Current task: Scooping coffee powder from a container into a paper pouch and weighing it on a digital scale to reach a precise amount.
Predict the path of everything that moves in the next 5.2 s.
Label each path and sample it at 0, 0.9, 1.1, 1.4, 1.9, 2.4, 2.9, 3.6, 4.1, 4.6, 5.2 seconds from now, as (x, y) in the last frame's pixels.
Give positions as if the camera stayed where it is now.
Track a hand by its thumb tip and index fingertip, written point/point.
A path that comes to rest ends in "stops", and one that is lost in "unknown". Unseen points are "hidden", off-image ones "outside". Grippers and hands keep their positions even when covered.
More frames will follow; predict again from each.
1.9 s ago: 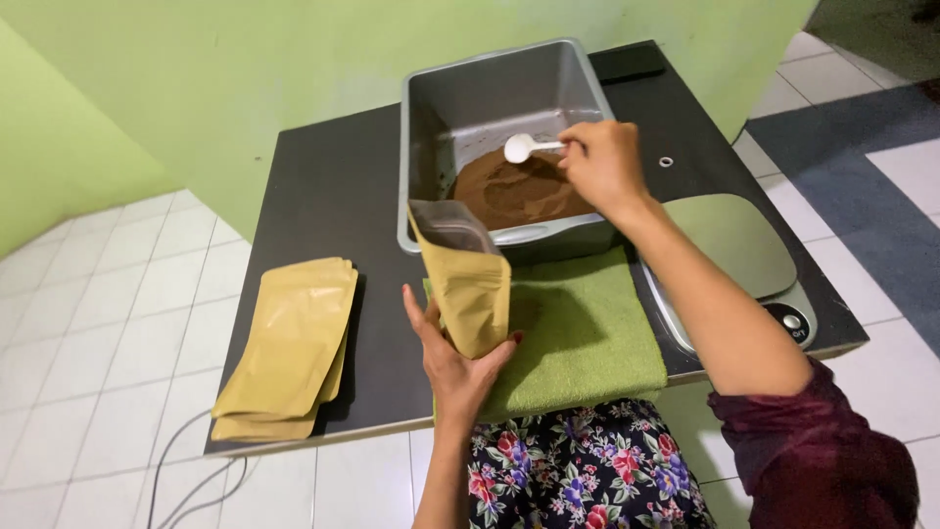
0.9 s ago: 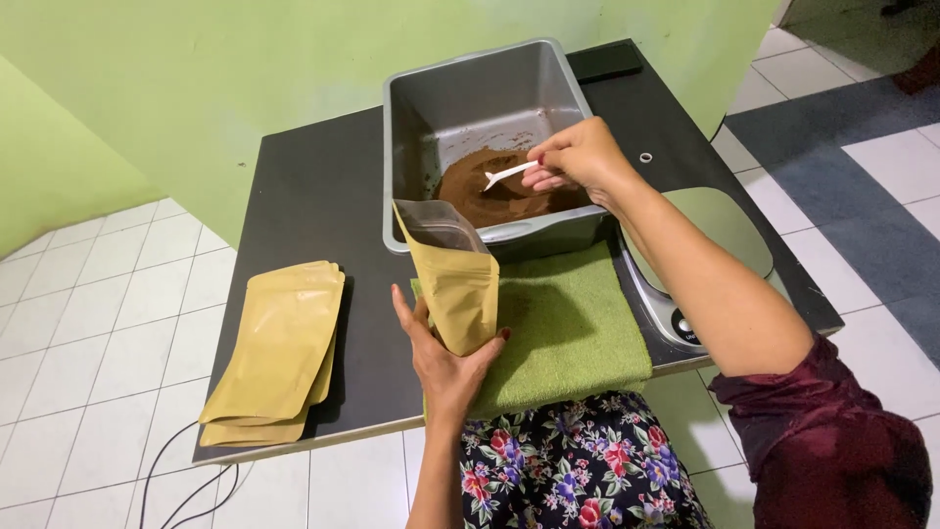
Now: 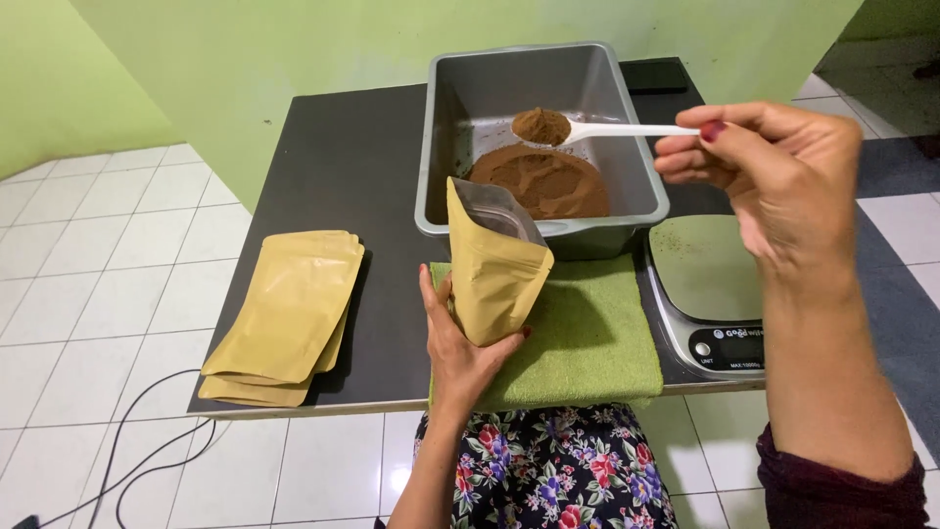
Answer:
white plastic spoon: (614, 129) (564, 202) (572, 185) (601, 134) (583, 160) (569, 170) (581, 145) (604, 167) (571, 200) (585, 140) (555, 146)
right hand: (702, 127)/(690, 112) (649, 218)/(638, 208) (675, 199)/(657, 192) (649, 147)/(626, 139) (603, 163)/(591, 161) (595, 166)/(578, 160) (644, 146)/(630, 133) (707, 166)/(692, 148) (678, 223)/(660, 198) (669, 166)/(656, 147) (589, 149)/(576, 142)

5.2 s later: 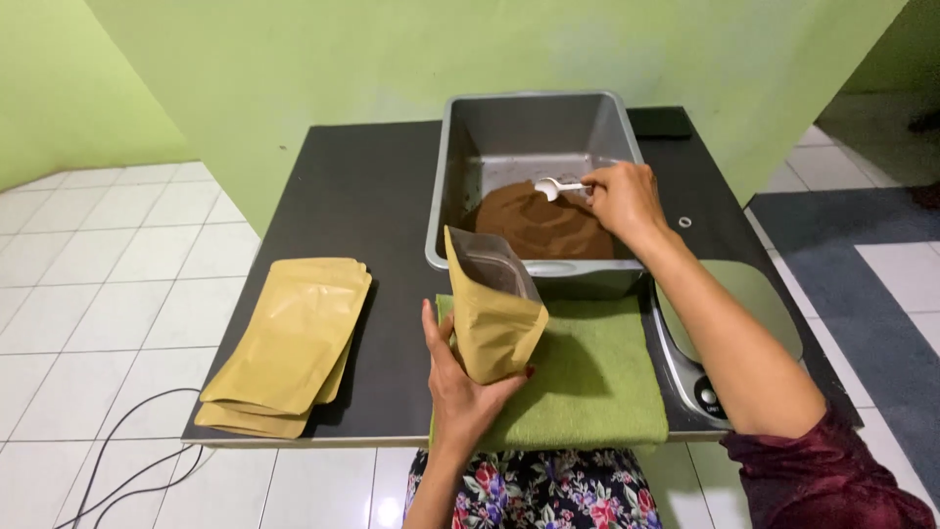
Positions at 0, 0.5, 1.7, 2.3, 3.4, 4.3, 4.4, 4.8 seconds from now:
kraft paper pouch: (492, 309) (529, 399) (511, 300) (512, 301) (511, 299) (476, 313) (479, 311) (497, 317)
white plastic spoon: (567, 185) (564, 206) (621, 181) (610, 232) (614, 198) (601, 206) (602, 204) (592, 186)
left hand: (532, 377)/(427, 307) (528, 382)/(443, 309) (530, 381)/(433, 302) (531, 382)/(434, 304) (533, 377)/(433, 301) (550, 361)/(446, 295) (545, 364)/(443, 294) (548, 375)/(445, 292)
right hand: (600, 191)/(587, 182) (602, 207)/(583, 201) (712, 188)/(700, 174) (725, 240)/(712, 225) (688, 215)/(671, 202) (637, 205)/(618, 203) (636, 203)/(618, 200) (623, 181)/(608, 180)

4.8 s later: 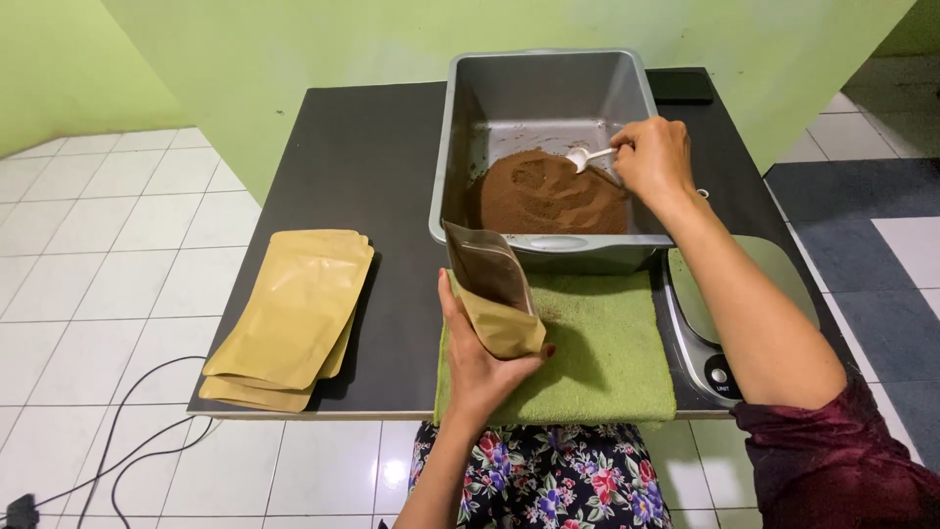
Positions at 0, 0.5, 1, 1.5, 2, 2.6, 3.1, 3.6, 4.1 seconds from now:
kraft paper pouch: (495, 294) (508, 288) (512, 285) (512, 283) (513, 281) (517, 284) (550, 359) (540, 371) (479, 286)
white plastic spoon: (595, 154) (568, 182) (582, 167) (623, 159) (651, 170) (604, 239) (682, 225) (649, 241) (560, 140)
left hand: (547, 352)/(441, 269) (554, 354)/(438, 270) (557, 353)/(441, 269) (550, 349)/(447, 271) (546, 346)/(445, 270) (550, 349)/(448, 271) (554, 368)/(473, 280) (550, 365)/(467, 279) (526, 336)/(423, 270)
right hand: (628, 148)/(613, 148) (604, 178)/(585, 170) (648, 168)/(636, 155) (701, 169)/(698, 155) (760, 188)/(754, 170) (711, 274)/(706, 258) (782, 297)/(786, 295) (723, 278)/(725, 265) (603, 133)/(590, 134)

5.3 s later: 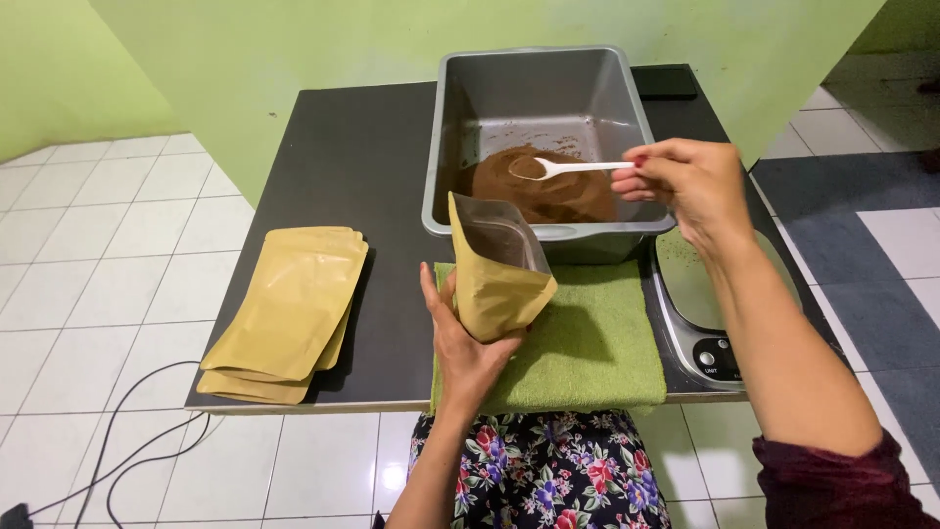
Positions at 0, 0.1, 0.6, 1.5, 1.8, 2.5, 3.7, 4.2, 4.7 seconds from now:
kraft paper pouch: (498, 272) (502, 270) (507, 269) (497, 269) (549, 263) (650, 301) (563, 256) stops
white plastic spoon: (579, 166) (591, 163) (629, 161) (597, 204) stops
left hand: (524, 331)/(421, 268) (521, 336)/(424, 267) (524, 339)/(425, 270) (531, 323)/(426, 262) (569, 311)/(467, 256) (580, 325)/(577, 323) (526, 309)/(520, 308) (525, 310)/(521, 312) (523, 313)/(518, 318)
right hand: (641, 160)/(631, 148) (662, 156)/(653, 149) (741, 161)/(726, 141) (632, 223)/(624, 221) (592, 301)/(600, 280) (761, 304)/(754, 301) (793, 360)/(776, 332) (628, 445)/(629, 421) (578, 450)/(581, 431)

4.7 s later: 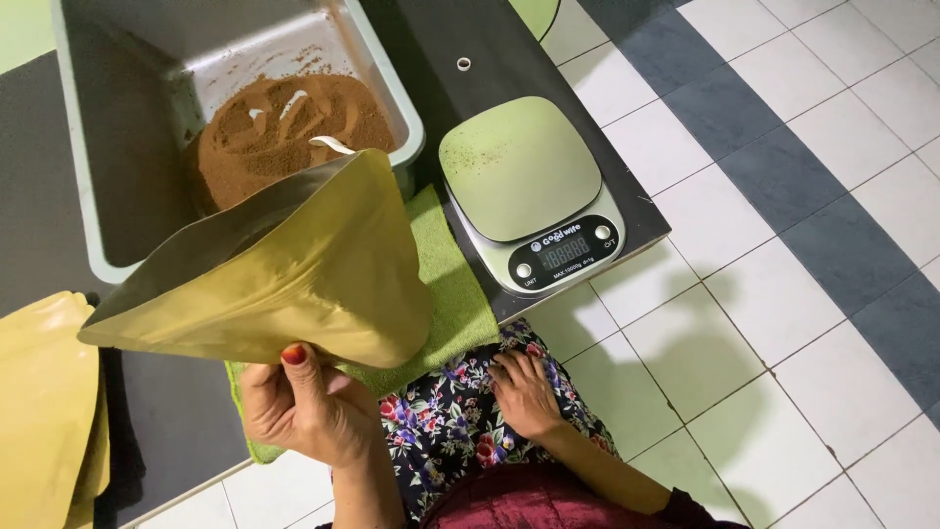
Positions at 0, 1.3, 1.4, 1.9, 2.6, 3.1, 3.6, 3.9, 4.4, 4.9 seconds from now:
kraft paper pouch: (294, 275) (516, 96) (520, 102) (529, 107) (529, 107) (529, 107) (529, 107) (529, 107) (529, 106) (359, 254)
left hand: (290, 355)/(290, 361) (488, 152)/(485, 140) (486, 167)/(470, 142) (403, 434)/(397, 416) (390, 446)/(382, 437) (390, 449)/(385, 439) (462, 378)/(462, 367) (476, 232)/(435, 177) (479, 199)/(484, 200) (328, 306)/(329, 307)
right hand: (492, 385)/(490, 365) (496, 384)/(492, 367) (496, 385)/(492, 367) (489, 379)/(483, 360) (482, 379)/(475, 361) (482, 381)/(475, 365) (476, 372)/(477, 365) stops

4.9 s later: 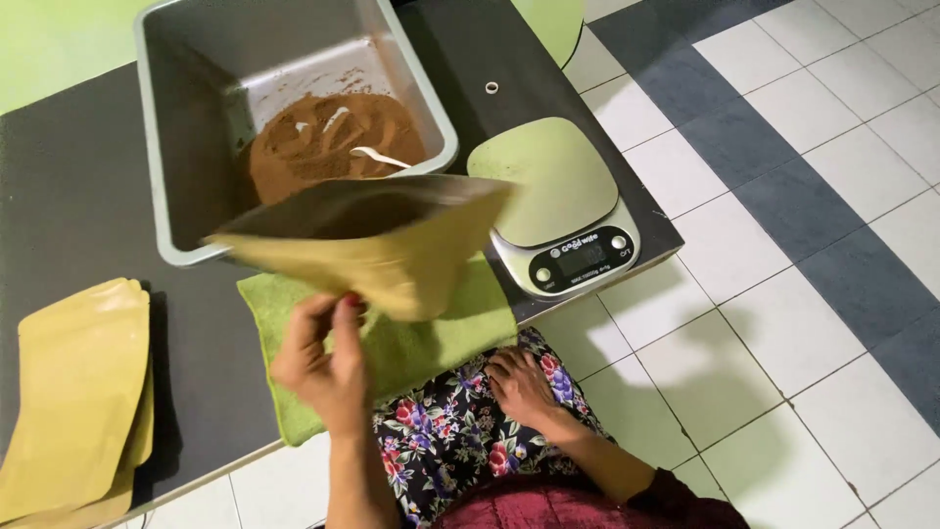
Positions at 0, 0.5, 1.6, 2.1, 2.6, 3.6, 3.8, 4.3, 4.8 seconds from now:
kraft paper pouch: (379, 244) (235, 280) (270, 287) (270, 298) (266, 299) (266, 300) (262, 297) (253, 300) (243, 284)
white plastic spoon: (380, 156) (380, 156) (380, 156) (380, 156) (372, 166) (328, 124) (328, 140) (315, 129) (278, 88)
left hand: (347, 297)/(348, 297) (254, 340)/(249, 341) (263, 344)/(258, 330) (260, 350)/(253, 337) (259, 351)/(252, 339) (259, 352)/(240, 337) (253, 350)/(225, 335) (294, 339)/(120, 374) (323, 250)/(107, 346)
right hand: (487, 377)/(486, 372) (492, 372)/(475, 367) (336, 108)/(329, 119) (355, 149)/(366, 137) (367, 172)/(373, 157) (367, 108)/(362, 113) (366, 129)/(356, 132) (345, 113)/(338, 120) (344, 55)/(331, 67)

